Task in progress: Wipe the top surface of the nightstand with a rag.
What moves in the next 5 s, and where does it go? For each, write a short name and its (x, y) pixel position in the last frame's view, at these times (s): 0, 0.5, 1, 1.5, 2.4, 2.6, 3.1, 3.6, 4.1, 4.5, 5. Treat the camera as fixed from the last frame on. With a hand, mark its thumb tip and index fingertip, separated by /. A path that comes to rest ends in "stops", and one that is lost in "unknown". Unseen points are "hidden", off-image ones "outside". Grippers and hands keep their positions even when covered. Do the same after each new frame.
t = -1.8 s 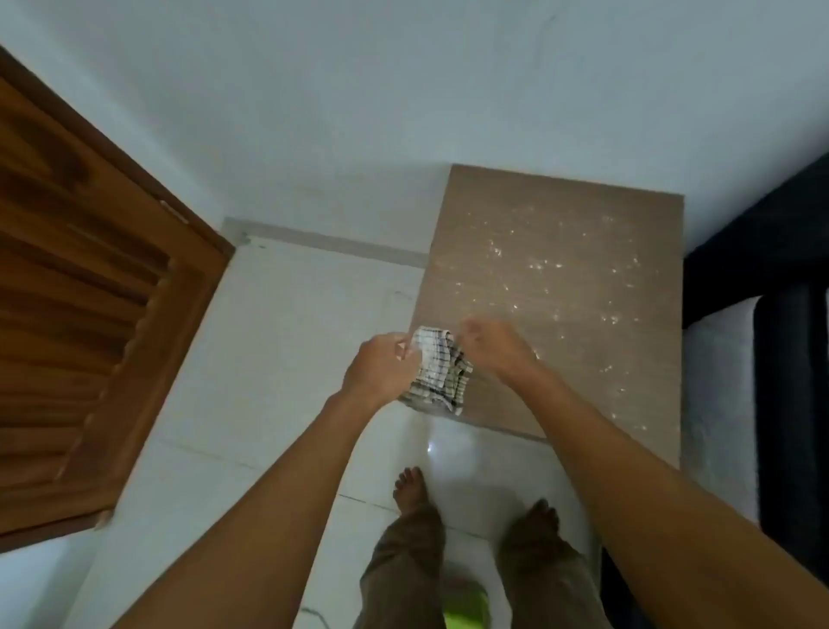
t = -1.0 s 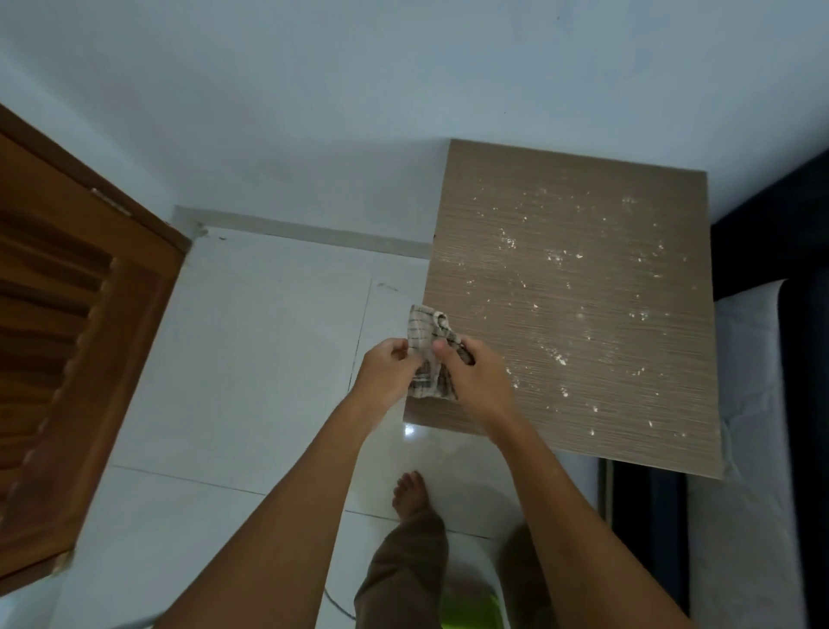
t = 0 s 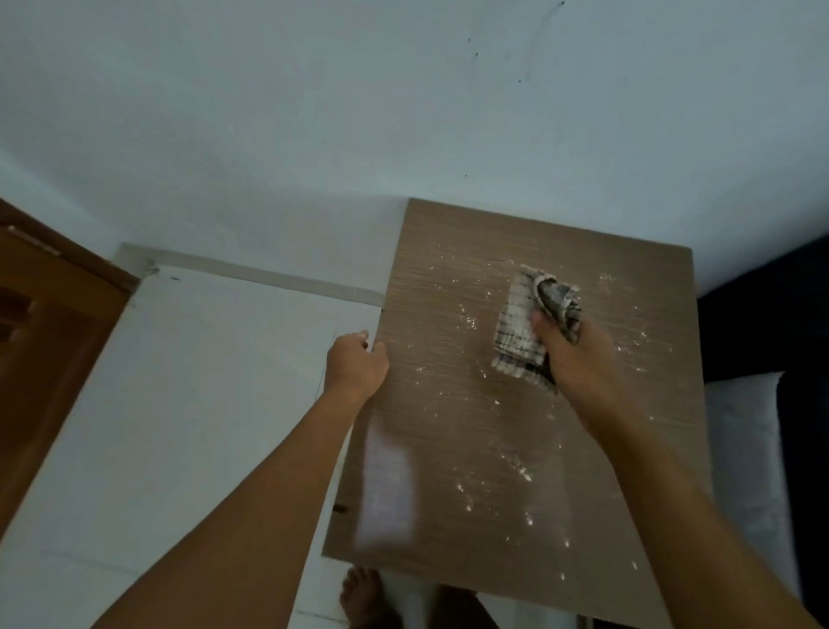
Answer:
checkered rag: (534, 324) (429, 194) (426, 220) (409, 355) (483, 206) (481, 225) (455, 394) (489, 298) (438, 226) (456, 347) (531, 345)
left hand: (383, 341)/(369, 336) (387, 345)/(375, 345) (387, 345)/(377, 343) (375, 351)/(378, 351) (425, 339)/(392, 290) (425, 338)/(391, 291) (426, 337)/(391, 291) (425, 338)/(392, 291) (426, 339)/(391, 293) (403, 329)/(392, 290) (472, 327)/(440, 275)
right hand: (538, 310)/(528, 305) (441, 195)/(433, 177) (434, 236)/(424, 204) (423, 374)/(393, 341) (492, 217)/(485, 195) (489, 238)/(473, 214) (474, 413)/(445, 379) (493, 303)/(478, 298) (456, 238)/(438, 215) (478, 360)/(449, 340) (551, 357)/(530, 327)

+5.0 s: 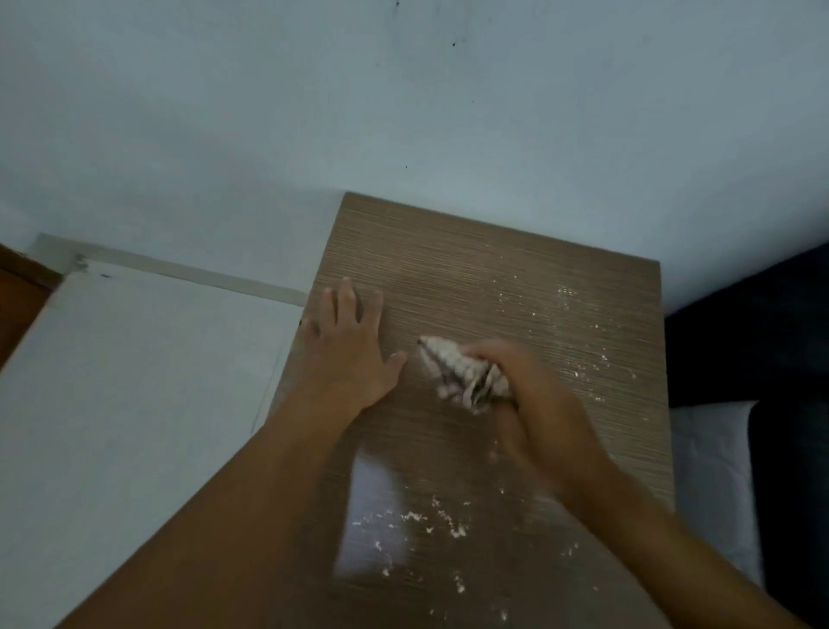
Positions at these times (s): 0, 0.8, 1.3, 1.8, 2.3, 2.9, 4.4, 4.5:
checkered rag: (464, 374) (490, 267) (432, 510) (452, 332) (457, 509) (597, 240) (610, 259) (605, 269)
left hand: (406, 346)/(372, 282) (432, 358)/(401, 295) (400, 339)/(399, 293) (388, 338)/(399, 293) (423, 343)/(402, 300) (505, 384)/(485, 308) (496, 375)/(483, 306) (496, 375)/(483, 306)
right hand: (488, 389)/(463, 351) (507, 287)/(486, 253) (459, 546)/(415, 495) (466, 354)/(446, 315) (491, 524)/(453, 479) (624, 250)/(601, 232) (636, 268)/(614, 256) (626, 288)/(605, 263)

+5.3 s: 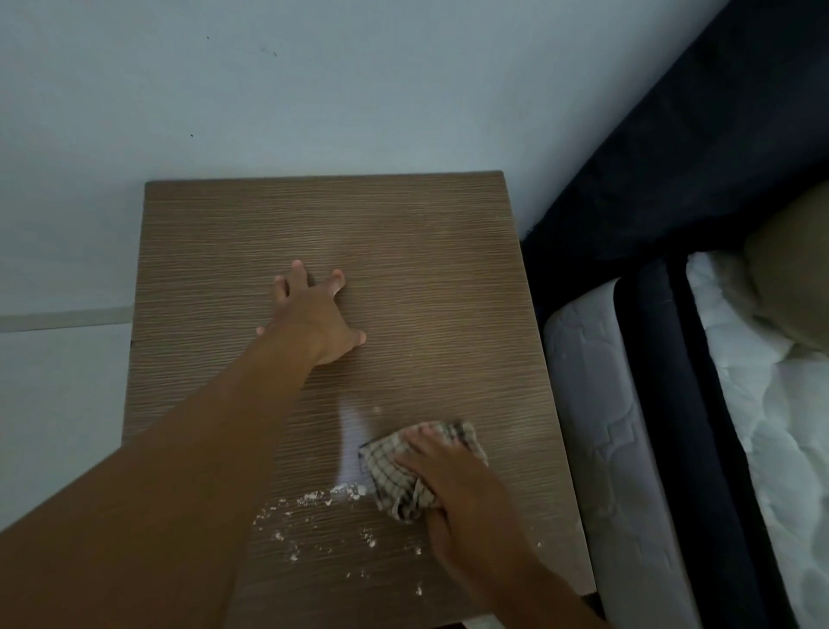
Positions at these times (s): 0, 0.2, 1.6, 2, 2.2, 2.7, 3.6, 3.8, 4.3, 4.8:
checkered rag: (408, 467) (439, 372) (536, 445) (404, 510) (339, 556) (561, 530) (555, 523) (566, 427) (543, 484) (511, 571)
left hand: (365, 331)/(338, 266) (366, 332)/(337, 266) (358, 370)/(347, 309) (352, 402)/(347, 339) (343, 412)/(346, 352) stops
right hand: (428, 499)/(398, 443) (464, 395)/(449, 347) (535, 479)/(540, 429) (398, 549)/(404, 483) (346, 585)/(349, 518) (553, 567)/(577, 521) (555, 561)/(559, 520) (590, 456)/(577, 416) (565, 523)/(540, 468) (505, 605)/(507, 543)

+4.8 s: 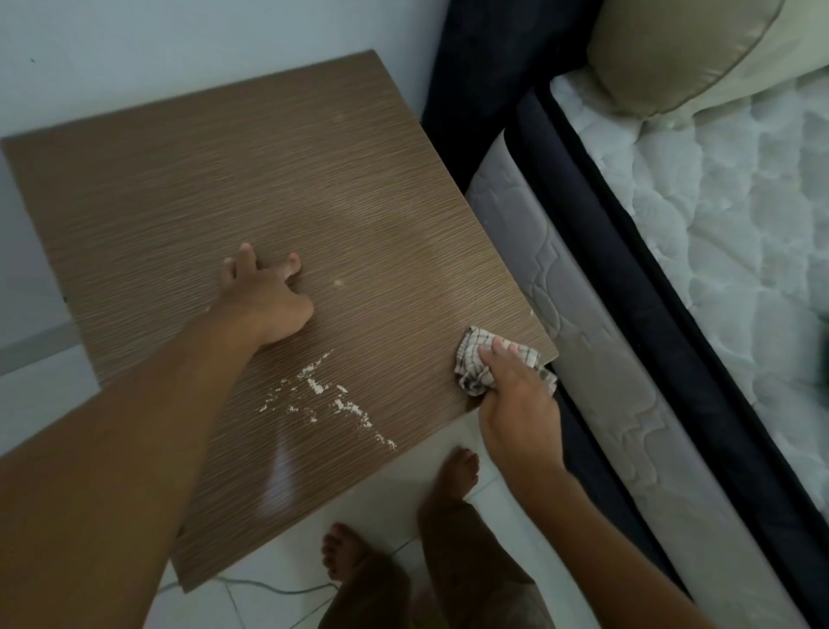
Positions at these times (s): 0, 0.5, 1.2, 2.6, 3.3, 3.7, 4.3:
checkered rag: (492, 361) (359, 429) (345, 268) (161, 336) (295, 457) (113, 309) (260, 530)
left hand: (304, 295)/(292, 250) (302, 299)/(291, 251) (273, 297)/(292, 251) (126, 456)/(131, 456) (135, 456)/(138, 455) (111, 485)/(142, 479) (129, 486)/(150, 488)
right hand: (496, 385)/(483, 345) (368, 451)/(351, 392) (362, 291)/(331, 249) (200, 337)/(130, 337) (327, 429)/(267, 447) (143, 308)/(94, 299) (291, 538)/(263, 557)

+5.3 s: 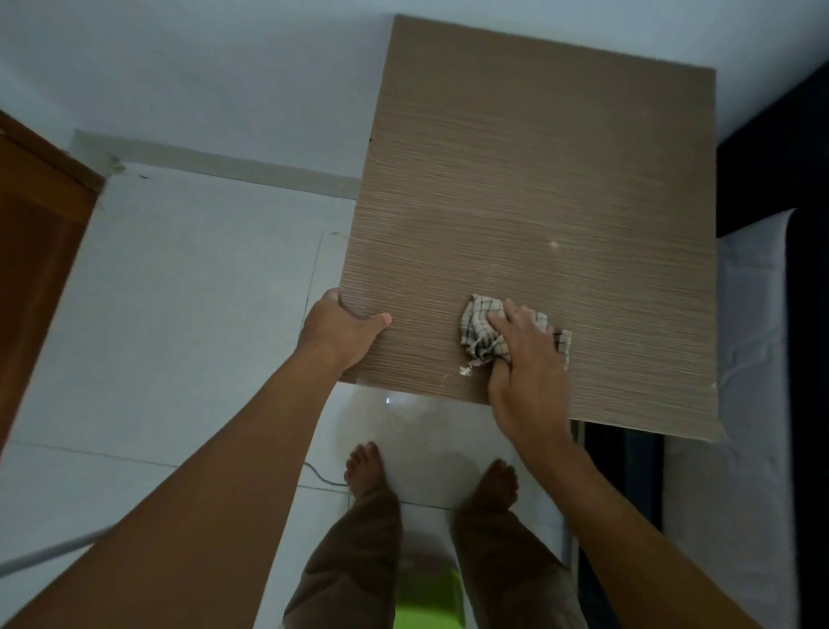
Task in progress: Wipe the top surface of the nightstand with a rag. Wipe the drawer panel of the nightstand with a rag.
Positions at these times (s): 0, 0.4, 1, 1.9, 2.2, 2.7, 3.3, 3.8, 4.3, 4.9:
checkered rag: (500, 331) (434, 452) (420, 327) (454, 361) (425, 432) (537, 251) (553, 262) (593, 475) (520, 375) (466, 492)
left hand: (390, 311)/(355, 295) (391, 311)/(356, 295) (377, 297)/(365, 291) (378, 303)/(354, 289) (377, 304)/(348, 294) (415, 267)/(369, 240) (420, 262)/(351, 222) (361, 358)/(342, 322) (342, 378)/(344, 362) (372, 390)/(373, 376)
right hand: (505, 363)/(494, 316) (461, 467)/(440, 430) (425, 352)/(414, 320) (463, 390)/(443, 357) (451, 432)/(424, 410) (555, 239)/(531, 225) (579, 256)/(552, 243) (624, 482)/(615, 472) (537, 392)/(533, 365) (483, 496)/(463, 485)

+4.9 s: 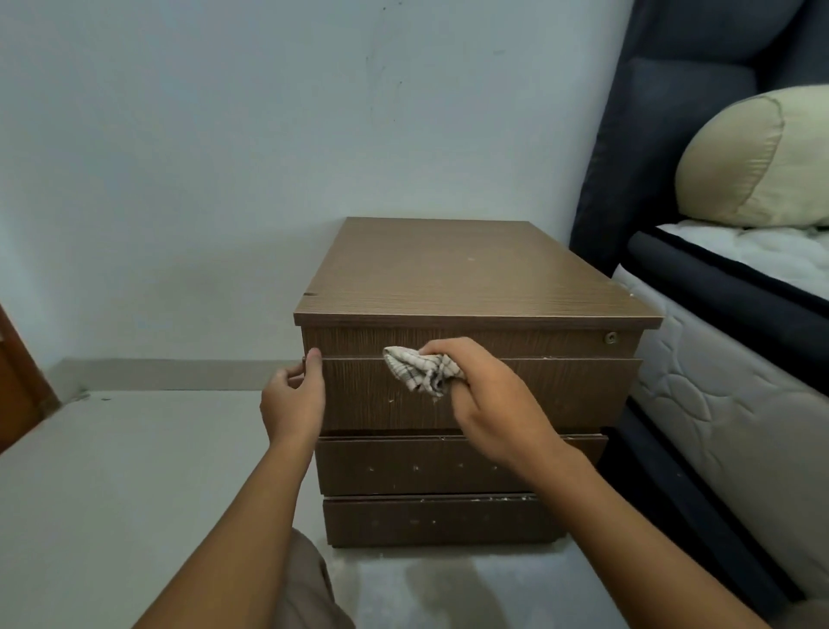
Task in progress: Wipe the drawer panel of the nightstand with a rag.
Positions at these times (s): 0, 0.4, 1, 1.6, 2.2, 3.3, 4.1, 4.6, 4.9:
checkered rag: (422, 370) (517, 354) (588, 336) (506, 354) (339, 358) (316, 359) (531, 430) (562, 383) (506, 377)
brown wooden top drawer: (469, 396) (469, 396) (430, 388) (431, 389) (438, 384) (444, 384) (429, 380) stops
left hand: (306, 348)/(306, 365) (273, 344)/(270, 355) (275, 346)/(269, 360) (265, 371)/(274, 372) (246, 385)/(270, 364) (257, 377)/(267, 377) (266, 368)/(259, 368) (269, 372)/(264, 375) (270, 374)/(265, 374)
right hand: (444, 374)/(414, 347) (538, 372)/(519, 336) (606, 352)/(589, 323) (513, 363)/(492, 337) (340, 367)/(332, 337) (330, 363)/(303, 334) (539, 420)/(545, 417) (551, 391)/(585, 372) (487, 409)/(526, 369)

